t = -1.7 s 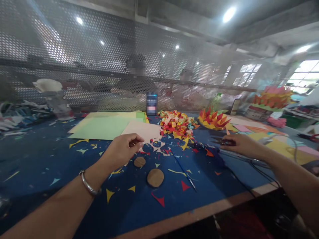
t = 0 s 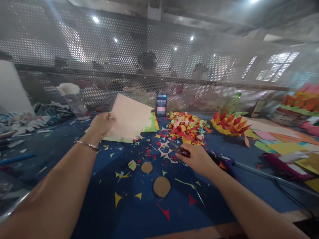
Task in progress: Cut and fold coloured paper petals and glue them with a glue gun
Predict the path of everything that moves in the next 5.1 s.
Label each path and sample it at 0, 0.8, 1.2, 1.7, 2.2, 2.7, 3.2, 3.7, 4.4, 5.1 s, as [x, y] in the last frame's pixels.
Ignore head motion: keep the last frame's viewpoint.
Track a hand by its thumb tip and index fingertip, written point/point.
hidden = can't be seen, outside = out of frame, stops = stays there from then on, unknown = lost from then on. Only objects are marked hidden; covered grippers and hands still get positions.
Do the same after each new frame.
light green paper sheets: [149, 124] [149, 124] [149, 124] [149, 124] [149, 124] [134, 117] [131, 114] [124, 112] [131, 117] [131, 117]

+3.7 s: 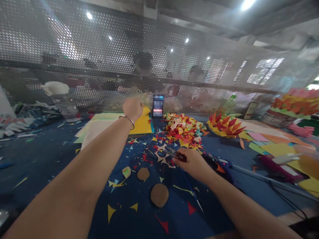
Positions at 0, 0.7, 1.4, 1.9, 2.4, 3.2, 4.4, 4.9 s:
small dark red snips: [178, 155] [177, 156] [176, 157] [176, 157] [176, 157] [175, 157] [179, 146] [172, 165]
yellow paper sheet: [141, 124] [141, 124] [141, 124] [148, 129] [148, 129] [147, 129] [144, 93] [149, 128]
light green paper sheets: [119, 115] [126, 119] stops
left hand: [141, 108]/[142, 107] [151, 131]/[147, 132] [148, 136]/[148, 132] [149, 137]/[147, 134] [147, 135]/[146, 132] [145, 135]/[146, 133] [131, 83]/[136, 70] unknown
right hand: [174, 159]/[181, 162] [173, 160]/[182, 163] [173, 160]/[182, 164] [173, 161]/[182, 164] [173, 160]/[181, 164] [173, 161]/[181, 164] [176, 149]/[183, 156] [171, 168]/[172, 164]

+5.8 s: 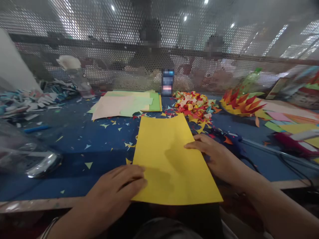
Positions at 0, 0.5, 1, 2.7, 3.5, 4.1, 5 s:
yellow paper sheet: [169, 159] [159, 157] [162, 151] stops
left hand: [130, 182]/[147, 184] [136, 193]/[156, 191] [136, 181]/[139, 162] unknown
right hand: [197, 156]/[185, 148] [211, 180]/[200, 175] [202, 171]/[205, 178] [198, 166]/[212, 180] [196, 166]/[202, 173] [196, 167]/[197, 161] [197, 167]/[196, 157]

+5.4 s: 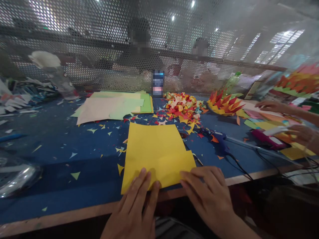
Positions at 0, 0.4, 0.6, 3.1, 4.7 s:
yellow paper sheet: [156, 156] [155, 156] [155, 156] [156, 156] [154, 103]
left hand: [147, 209]/[158, 184] [153, 212]/[159, 187] [154, 213]/[159, 186] unknown
right hand: [186, 181]/[181, 173] [169, 201]/[161, 188] [169, 200]/[162, 187] [200, 191]/[192, 179] [179, 113]/[180, 121]

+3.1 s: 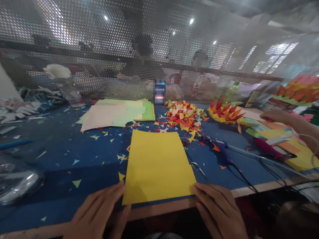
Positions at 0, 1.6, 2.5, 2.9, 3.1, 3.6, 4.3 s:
small dark red snips: [185, 142] [185, 142] [185, 142] [185, 142] [185, 142] [185, 142] [172, 142]
yellow paper sheet: [158, 165] [156, 112] [156, 112] [156, 112] [156, 113] [151, 108] [133, 116]
right hand: [202, 203]/[194, 190] [180, 121]/[181, 130] [180, 126]/[182, 133] [175, 130]/[179, 138] [175, 131]/[179, 138] [178, 128]/[178, 136] [174, 145]/[174, 143]

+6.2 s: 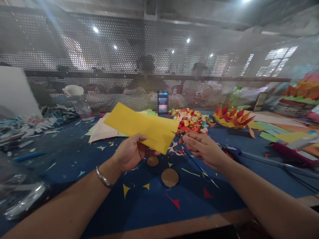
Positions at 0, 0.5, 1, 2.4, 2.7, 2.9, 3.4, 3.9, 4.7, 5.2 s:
small dark red snips: [180, 135] [180, 136] [180, 137] [192, 164] [198, 181] [200, 168] [230, 203] [223, 227] [230, 235] [228, 232]
yellow paper sheet: [143, 127] [145, 128] [141, 127] [109, 149] [127, 163] [139, 170] [142, 168] [144, 167] [151, 183] [150, 183]
left hand: [148, 138]/[158, 131] [150, 140]/[160, 134] [147, 130]/[156, 127] [128, 152]/[134, 150] [145, 172]/[147, 165] [156, 182]/[159, 177] unknown
right hand: [184, 137]/[182, 144] [183, 138]/[182, 145] [182, 139]/[182, 142] [191, 172]/[192, 167] [198, 188]/[197, 183] [198, 172]/[197, 167] [228, 209]/[219, 193] [239, 229]/[227, 220] [248, 238]/[239, 228] [244, 235]/[236, 228]

